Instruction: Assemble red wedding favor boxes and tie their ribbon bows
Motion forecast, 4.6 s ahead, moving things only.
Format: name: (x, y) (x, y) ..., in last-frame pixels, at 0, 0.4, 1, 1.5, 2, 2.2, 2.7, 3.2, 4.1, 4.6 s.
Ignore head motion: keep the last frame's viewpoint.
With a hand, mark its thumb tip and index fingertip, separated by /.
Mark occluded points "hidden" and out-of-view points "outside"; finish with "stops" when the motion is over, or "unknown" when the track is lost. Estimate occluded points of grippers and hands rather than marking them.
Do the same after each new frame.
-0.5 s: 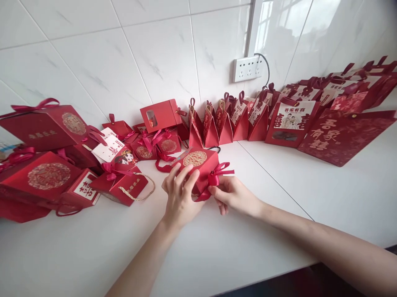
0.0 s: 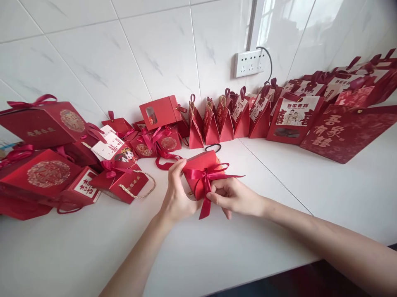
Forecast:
red favor box with gold rope handle: (201, 172) (200, 175) (197, 175) (197, 173) (202, 196) (200, 211) (208, 197) (217, 202) (222, 216) (219, 232)
red satin ribbon: (205, 176) (205, 179) (199, 179) (199, 180) (195, 180) (198, 195) (205, 182) (209, 183) (209, 187) (212, 192)
left hand: (207, 193)/(185, 160) (208, 199)/(185, 159) (203, 190)/(184, 158) (203, 189)/(183, 158) (194, 208)/(193, 164) (187, 217)/(201, 175) (184, 174)/(186, 175) (210, 188)/(208, 187) (207, 189)/(206, 193) (195, 188)/(199, 192)
right hand: (205, 197)/(217, 204) (208, 208)/(217, 212) (213, 224)/(223, 227) (229, 195)/(231, 204) (233, 156)/(248, 166) (253, 140)/(257, 144) (224, 168)/(225, 173) (214, 184)/(216, 191) (213, 186)/(216, 194) (221, 199)/(231, 206)

